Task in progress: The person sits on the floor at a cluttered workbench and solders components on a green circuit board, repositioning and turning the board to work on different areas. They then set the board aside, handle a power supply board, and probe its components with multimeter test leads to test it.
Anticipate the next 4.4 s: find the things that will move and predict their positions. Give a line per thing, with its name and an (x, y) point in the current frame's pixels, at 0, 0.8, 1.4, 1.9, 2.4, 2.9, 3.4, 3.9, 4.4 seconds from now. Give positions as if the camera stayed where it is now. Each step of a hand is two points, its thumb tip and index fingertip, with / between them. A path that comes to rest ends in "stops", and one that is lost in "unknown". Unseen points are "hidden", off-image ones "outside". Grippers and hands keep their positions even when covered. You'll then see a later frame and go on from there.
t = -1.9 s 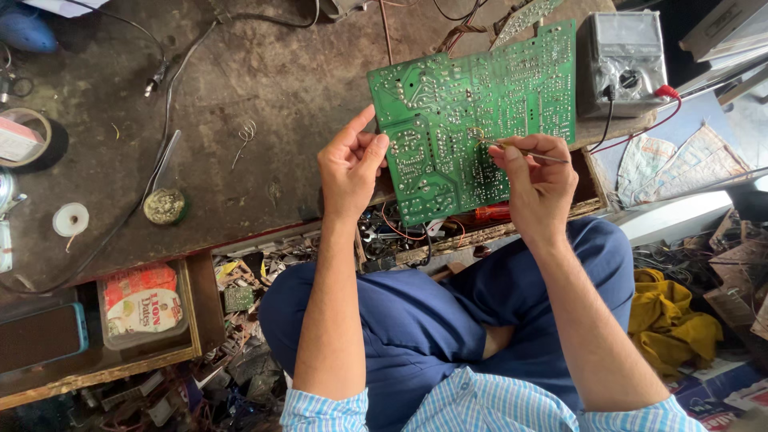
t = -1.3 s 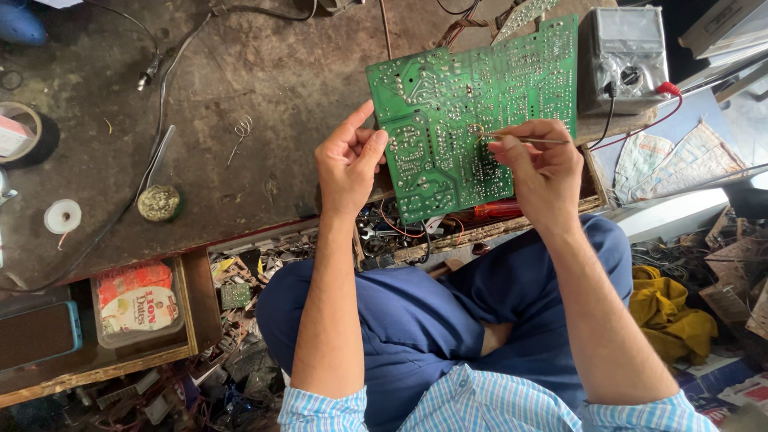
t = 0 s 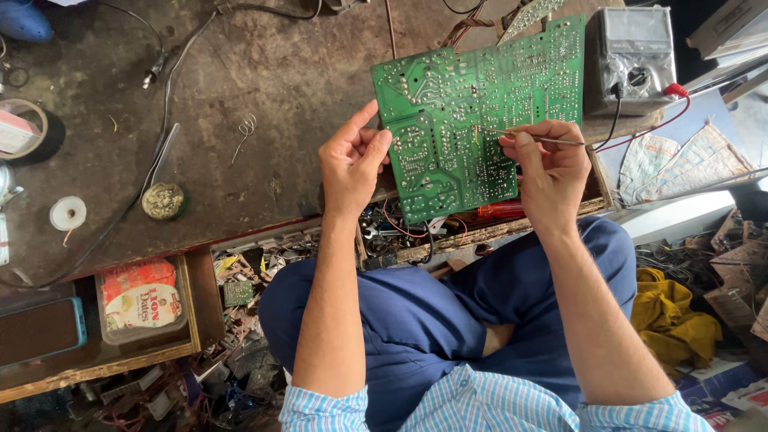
thin metal pick tool: (540, 139) (533, 140) (556, 204) (559, 195) (562, 187) (565, 179) (552, 196) (543, 194) (548, 199)
smartphone in teal case: (36, 332) (36, 332) (36, 332) (36, 332) (24, 325) (55, 340) (288, 129) (273, 153) (301, 115)
left hand: (387, 133)/(378, 103) (385, 133)/(376, 103) (382, 134)/(375, 104) (282, 217)/(265, 191) (42, 307)/outside (45, 354)/(40, 342) (226, 136)/(277, 83) (192, 144)/(247, 118) (253, 130)/(287, 95)
right hand: (522, 135)/(531, 128) (517, 137)/(527, 128) (581, 187)/(565, 192) (539, 173)/(533, 194) (574, 172)/(561, 194) (567, 180)/(558, 206) (556, 189)/(545, 207) (554, 191)/(545, 214) (560, 189)/(547, 207)

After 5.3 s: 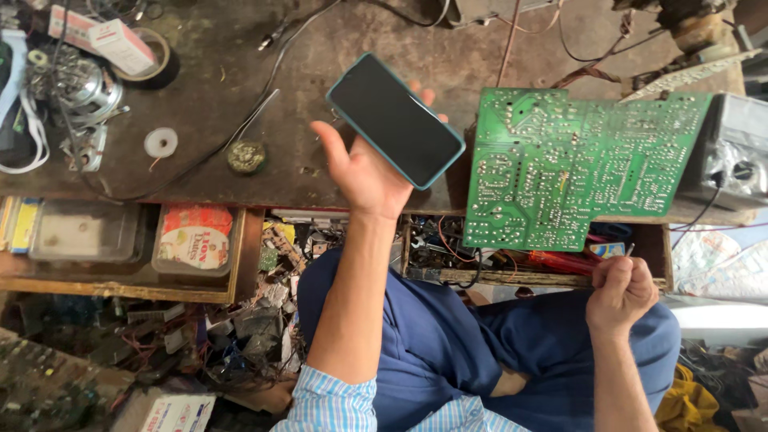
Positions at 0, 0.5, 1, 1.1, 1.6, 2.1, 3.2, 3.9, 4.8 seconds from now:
large green circuit board: (578, 160) (578, 160) (578, 160) (578, 160) (578, 160) (578, 160) (578, 160) (578, 160) (577, 178)
thin metal pick tool: (626, 256) (619, 257) (619, 257) (612, 259) (627, 253) (632, 253) hidden (622, 265) (653, 271)
smartphone in teal case: (395, 120) (368, 145) (370, 120) (378, 115) (408, 112) (383, 109) (93, 227) stops
left hand: (317, 129)/(388, 88) (300, 129)/(351, 100) (322, 125)/(360, 93) (339, 117)/(372, 94) (371, 112)/(390, 98) (331, 120)/(353, 103) (173, 218)/(147, 204) (589, 82)/(595, 69) (490, 101)/(488, 112)
right hand: (626, 256)/(607, 273) (623, 257)/(602, 271) (621, 257)/(601, 272) (623, 257)/(603, 272) (627, 255)/(604, 279) (634, 254)/(613, 273) (627, 251)/(616, 277) (611, 259)/(599, 284) (694, 240)/(660, 224)

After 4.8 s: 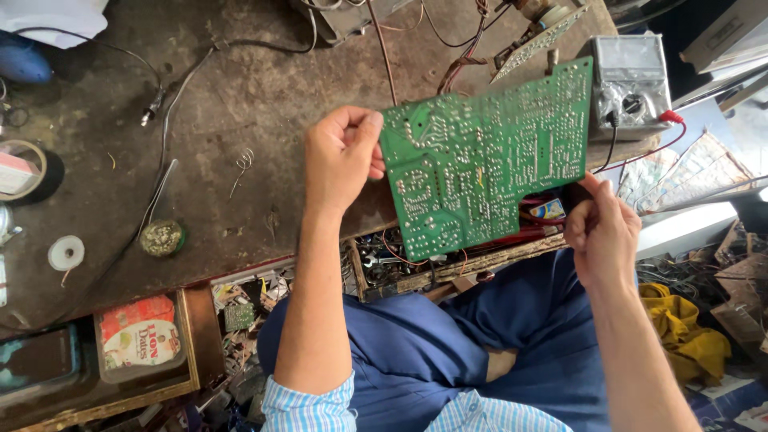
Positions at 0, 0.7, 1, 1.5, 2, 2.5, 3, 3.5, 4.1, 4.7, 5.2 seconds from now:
large green circuit board: (486, 160) (502, 189) (498, 189) (495, 188) (501, 189) (498, 189) stops
thin metal pick tool: (586, 222) (649, 221) (557, 195) (562, 170) (569, 162) (508, 173) stops
left hand: (377, 115)/(382, 124) (404, 134)/(413, 129) (401, 137)/(410, 128) (415, 137)/(407, 118) (453, 146)/(441, 118) stops
right hand: (609, 183)/(578, 176) (659, 200)/(616, 213) (545, 192)/(554, 183) (546, 161)/(555, 156) (553, 154)/(562, 150) (493, 166)/(502, 160) (489, 161)/(498, 156) stops

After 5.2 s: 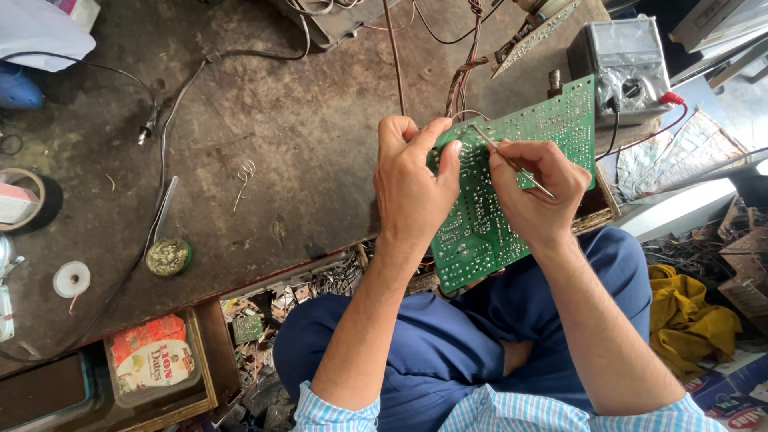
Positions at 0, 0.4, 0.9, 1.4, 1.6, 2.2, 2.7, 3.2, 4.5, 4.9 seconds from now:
thin metal pick tool: (512, 162) (516, 162) (521, 157) (563, 194) (550, 178) (537, 166) (554, 178) (533, 180) (560, 195) (561, 185)
right hand: (497, 152)/(507, 147) (499, 151)/(509, 146) (506, 148)/(517, 145) (549, 182)/(557, 181) (536, 171)/(544, 165) (521, 159)/(529, 152) (535, 169)/(542, 166) (520, 175)/(525, 169) (544, 190)/(554, 187) (543, 178)/(550, 175)

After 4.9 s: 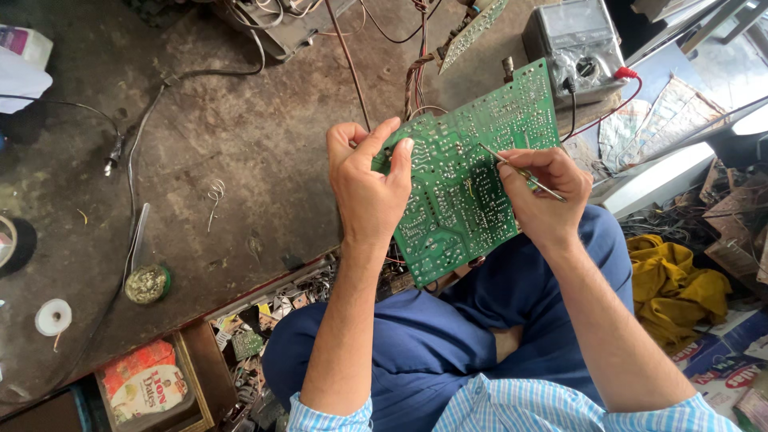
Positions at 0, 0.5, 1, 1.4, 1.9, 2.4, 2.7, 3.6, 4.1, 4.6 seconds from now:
thin metal pick tool: (522, 172) (520, 169) (516, 166) (520, 179) (524, 183) (515, 177) (512, 184) (576, 183) (559, 178) (561, 185)
left hand: (408, 144)/(394, 120) (405, 144)/(392, 120) (405, 144)/(392, 121) (406, 144)/(390, 120) (406, 143)/(391, 120) (406, 144)/(391, 121) (406, 144)/(391, 120) (395, 141)/(343, 123) (396, 137)/(352, 116) (526, 141)/(516, 91)
right hand: (505, 167)/(511, 163) (503, 167)/(509, 160) (499, 167)/(504, 164) (507, 171)/(514, 171) (507, 175)/(514, 172) (502, 171)/(507, 169) (502, 181)/(505, 175) (563, 178)/(569, 173) (548, 172)/(551, 164) (549, 180)/(554, 170)

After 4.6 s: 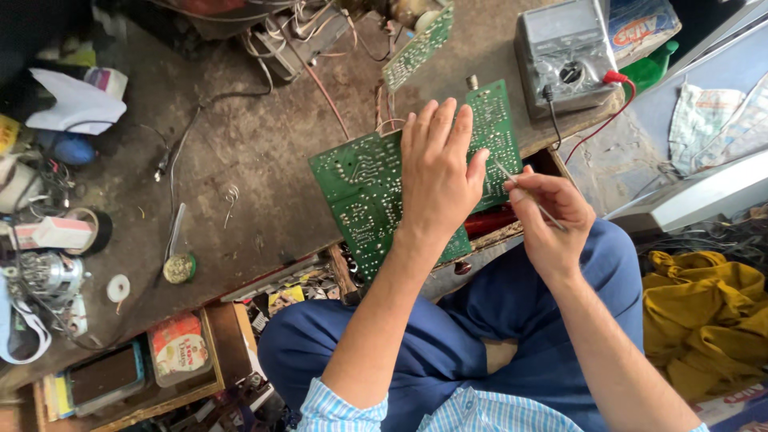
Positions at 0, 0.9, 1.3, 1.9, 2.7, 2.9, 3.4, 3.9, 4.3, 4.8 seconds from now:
large green circuit board: (415, 181) (437, 178) (437, 182) (433, 182) stops
thin metal pick tool: (529, 197) (552, 161) (551, 156) (545, 154) (536, 154) (542, 153) (531, 167) (535, 172) (531, 168) (528, 168)
left hand: (484, 154)/(466, 107) (507, 158)/(495, 102) (509, 160)/(497, 101) (505, 158)/(494, 102) (505, 156)/(494, 102) (505, 156)/(494, 102) (505, 156)/(493, 101) (507, 159)/(497, 103) (506, 159)/(496, 103) (502, 155)/(491, 99)
right hand: (518, 191)/(521, 182) (538, 156)/(543, 145) (542, 153)/(542, 143) (533, 154)/(535, 143) (527, 155)/(529, 144) (530, 154)/(532, 144) (526, 156)/(535, 154) (526, 163)/(535, 158) (523, 161)/(529, 157) (522, 157)/(527, 152)

